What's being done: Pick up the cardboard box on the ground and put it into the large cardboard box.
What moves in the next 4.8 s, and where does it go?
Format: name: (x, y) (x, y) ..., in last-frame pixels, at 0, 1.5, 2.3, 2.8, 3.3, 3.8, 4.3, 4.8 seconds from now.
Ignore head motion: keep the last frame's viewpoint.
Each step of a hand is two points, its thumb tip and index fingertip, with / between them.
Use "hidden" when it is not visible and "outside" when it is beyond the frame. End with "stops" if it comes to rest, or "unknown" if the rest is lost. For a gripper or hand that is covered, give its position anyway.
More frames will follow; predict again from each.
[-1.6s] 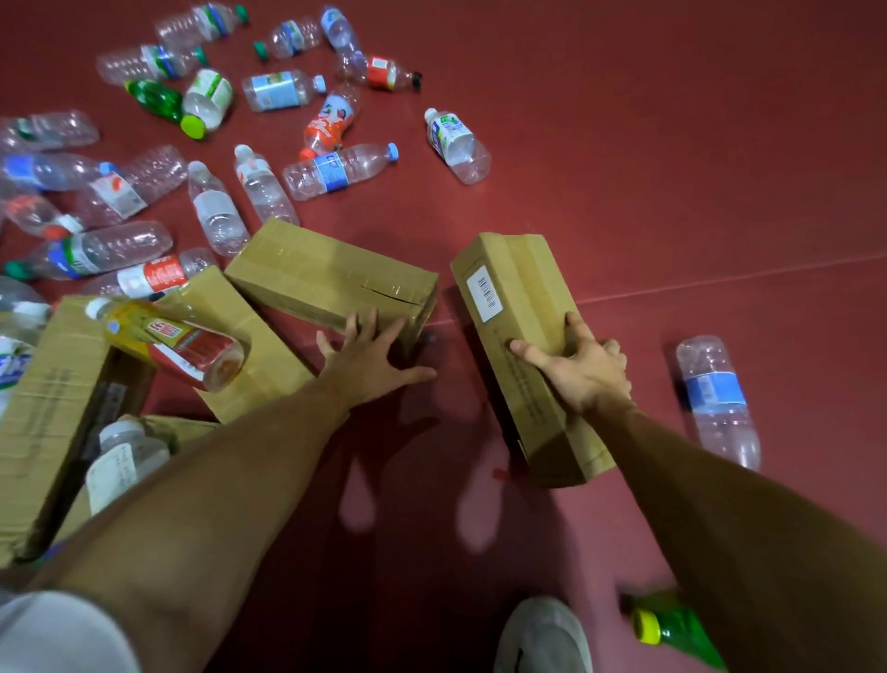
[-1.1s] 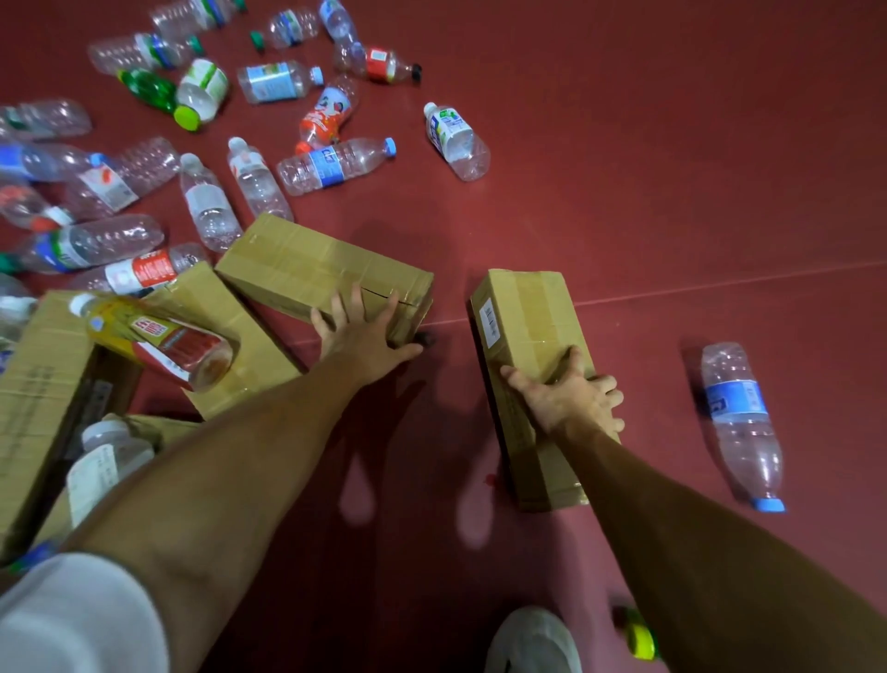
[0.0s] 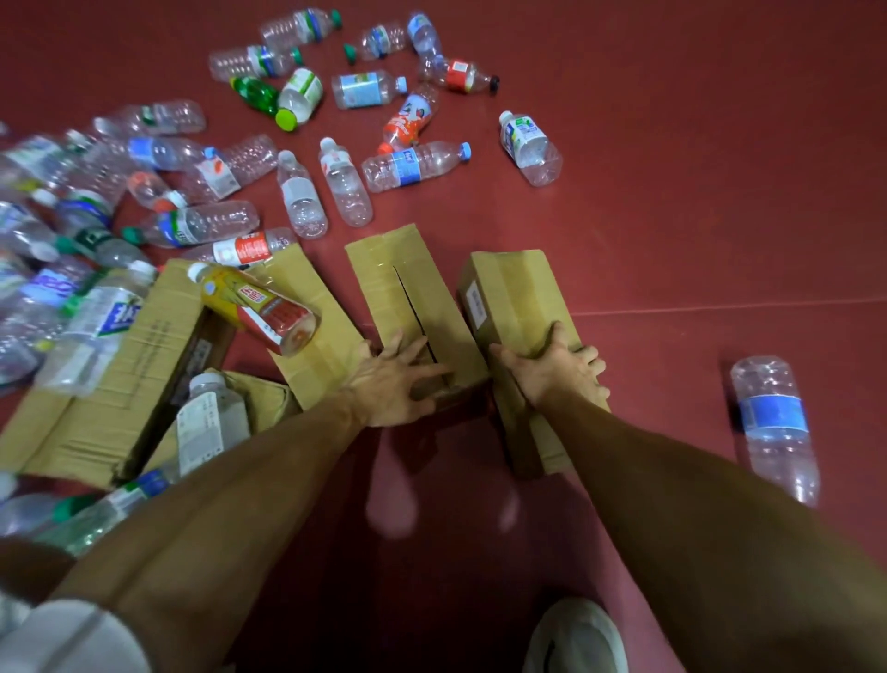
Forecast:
long cardboard box with a barcode label on its side: (528, 361) (578, 386) (576, 390) (575, 390) (572, 373) (629, 141) hidden hidden
long cardboard box with a split taped seam: (414, 314) (446, 345) (450, 378) (447, 378) (449, 373) (361, 116) hidden hidden
left hand: (434, 401)/(451, 362) (491, 359)/(448, 308) (495, 400)/(451, 326) (492, 395)/(452, 322) (490, 380)/(446, 317) (444, 123)/(337, 58) unknown
right hand: (492, 343)/(558, 328) (529, 378)/(588, 336) (523, 387)/(587, 334) (528, 383)/(585, 336) (525, 365)/(589, 315) (544, 130)/(640, 53) unknown

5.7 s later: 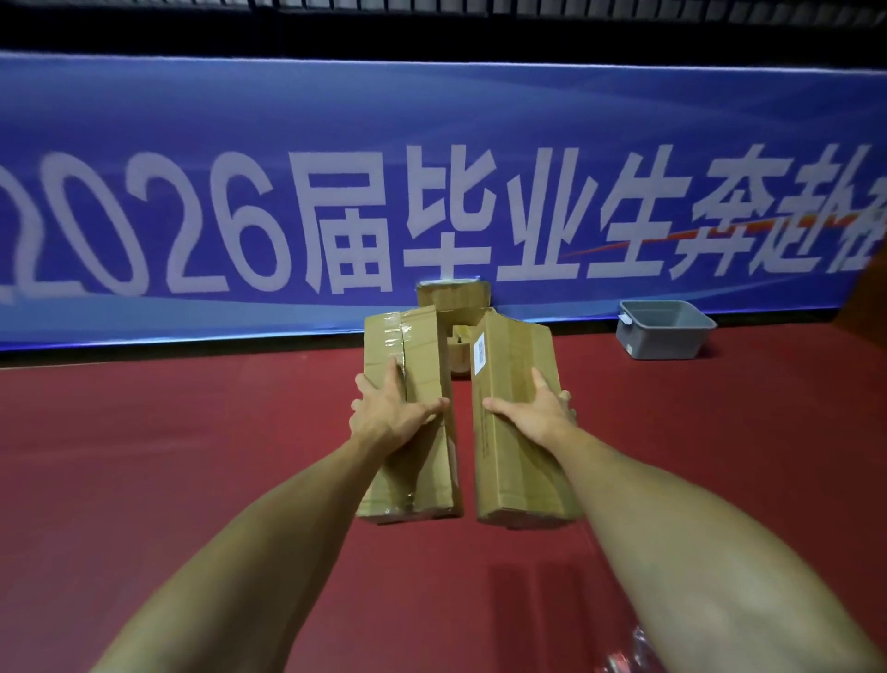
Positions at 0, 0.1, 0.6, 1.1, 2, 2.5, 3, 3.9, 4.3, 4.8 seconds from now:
long cardboard box with a barcode label on its side: (521, 419) (523, 381) (515, 289) (510, 252) (486, 236) (474, 259) (471, 322) (477, 328) (478, 320) (479, 316)
long cardboard box with a split taped seam: (407, 413) (422, 374) (441, 285) (457, 246) (449, 232) (447, 255) (443, 324) (445, 337) stops
left hand: (449, 398)/(390, 354) (458, 361)/(409, 323) (466, 277)/(434, 260) (475, 244)/(455, 234) (461, 228)/(442, 225) (458, 251)/(442, 249) (452, 317)/(439, 316) (457, 330)/(452, 337) (459, 318)/(451, 318) (464, 239)/(459, 237)
right hand: (483, 400)/(537, 365) (488, 366)/(536, 336) (490, 281)/(524, 260) (490, 245)/(515, 235) (473, 233)/(486, 225) (462, 254)/(475, 251) (459, 313)/(471, 315) (465, 324)/(474, 317) (470, 316)/(481, 311) (478, 239)/(487, 235)

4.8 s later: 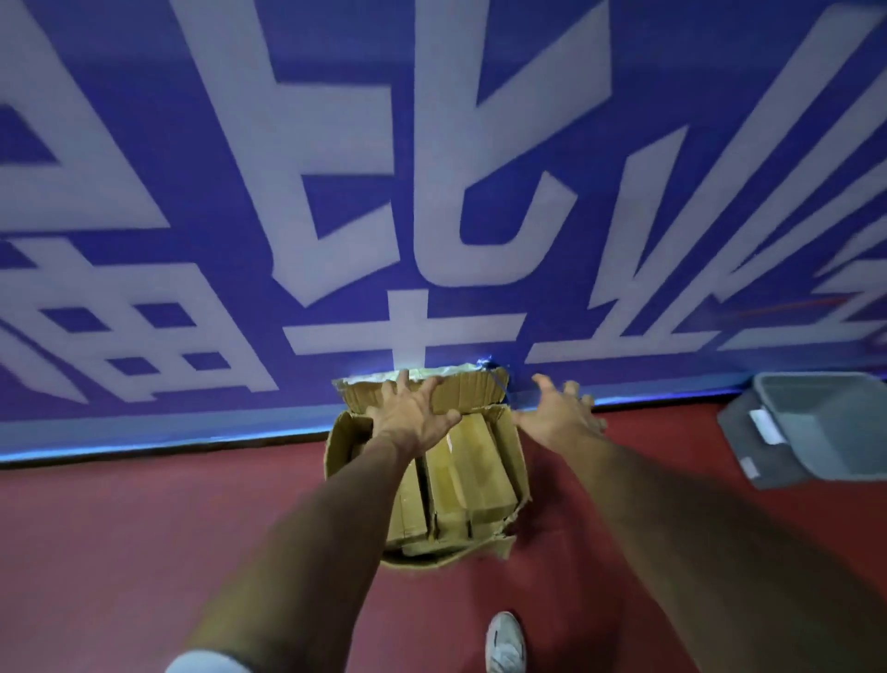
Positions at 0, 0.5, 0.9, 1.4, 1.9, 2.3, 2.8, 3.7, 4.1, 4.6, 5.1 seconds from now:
left hand: (457, 410)/(439, 374) (658, 448)/(636, 375) outside unknown
right hand: (508, 413)/(536, 375) (803, 500)/(855, 442) unknown

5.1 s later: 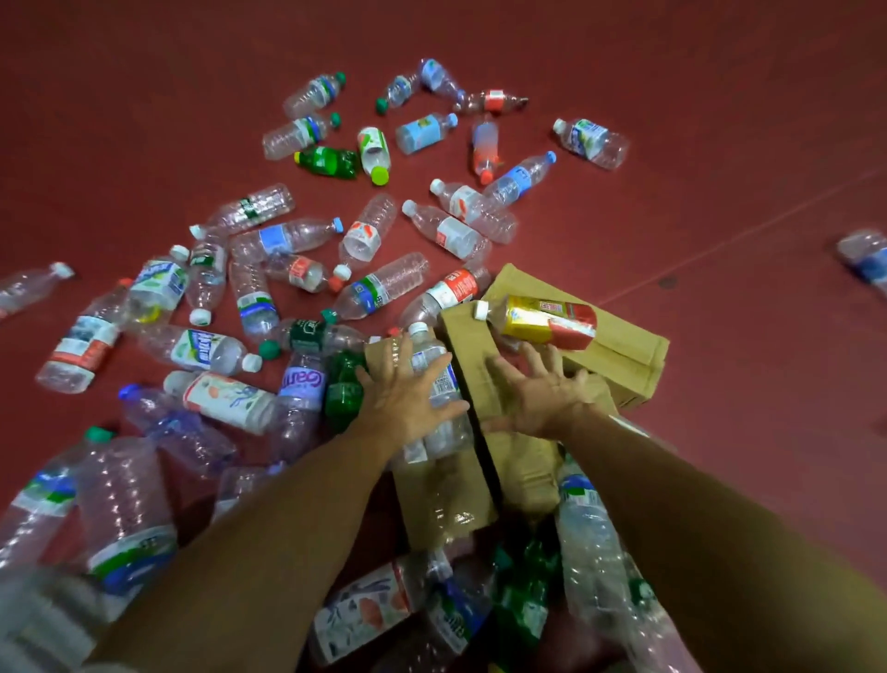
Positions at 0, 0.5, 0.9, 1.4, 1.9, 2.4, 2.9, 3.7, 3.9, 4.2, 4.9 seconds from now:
cardboard box with two white labels on top: (431, 451) (431, 451) (431, 451) (431, 451) (425, 438) (426, 443) (431, 444) (428, 445) (426, 443) (426, 437) (424, 421)
crumpled cardboard box with a torn end flap: (502, 405) (499, 412) (497, 410) (482, 412) (497, 381) (529, 370) (556, 353) (552, 357) (535, 358) stops
clear water bottle with a white cap and blue-green label: (438, 393) (415, 386) (345, 384) (302, 396) (319, 387) stops
left hand: (469, 401)/(447, 350) (439, 394)/(431, 377) (393, 389)/(400, 364) (384, 414)/(353, 381) (441, 411)/(411, 361) (498, 420)/(465, 361) (536, 416)/(511, 353) (469, 427)/(429, 367) (465, 419)/(416, 370) (466, 413)/(422, 375) (461, 406)/(426, 355)
right hand: (476, 423)/(490, 349) (477, 424)/(485, 361) (463, 418)/(478, 350) (439, 422)/(456, 346) (479, 380)/(509, 307) (553, 356)/(570, 312) (587, 340)/(594, 305) (511, 392)/(596, 306) (500, 395)/(571, 307) (502, 395)/(569, 308) (503, 388)/(569, 305)

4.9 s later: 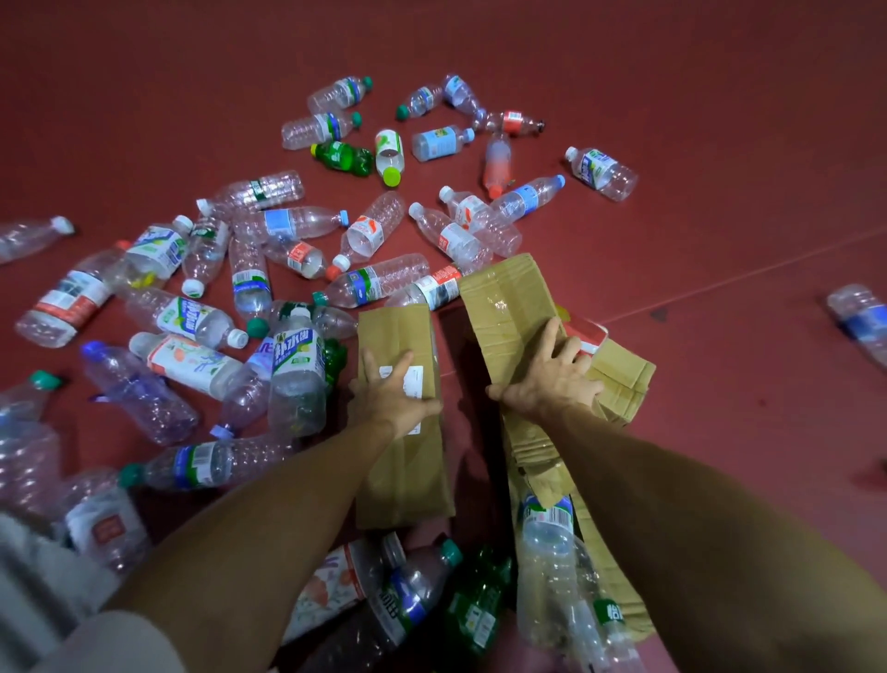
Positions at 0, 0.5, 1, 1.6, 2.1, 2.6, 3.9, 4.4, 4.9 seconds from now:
cardboard box with two white labels on top: (402, 413) outside hidden hidden hidden hidden hidden hidden hidden
crumpled cardboard box with a torn end flap: (521, 368) outside hidden hidden hidden hidden hidden hidden hidden
left hand: (441, 405)/(413, 350) outside unknown
right hand: (485, 391)/(559, 317) outside unknown

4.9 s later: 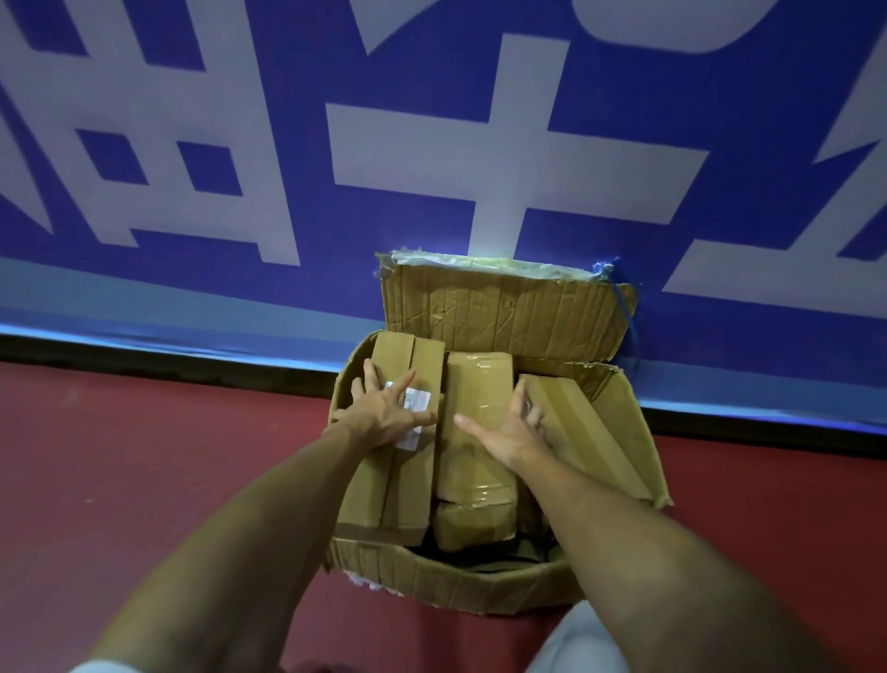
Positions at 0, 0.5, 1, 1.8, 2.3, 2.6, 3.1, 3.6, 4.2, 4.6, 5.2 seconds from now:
cardboard box with two white labels on top: (394, 437) (410, 442) (406, 410) (406, 410) hidden hidden hidden hidden hidden hidden hidden
crumpled cardboard box with a torn end flap: (477, 441) (489, 446) (507, 380) (507, 380) hidden hidden hidden hidden hidden hidden hidden
left hand: (435, 417)/(413, 369) (436, 466)/(417, 410) (433, 431)/(414, 396) unknown
right hand: (454, 417)/(527, 379) (460, 472)/(482, 418) (488, 439)/(505, 393) unknown

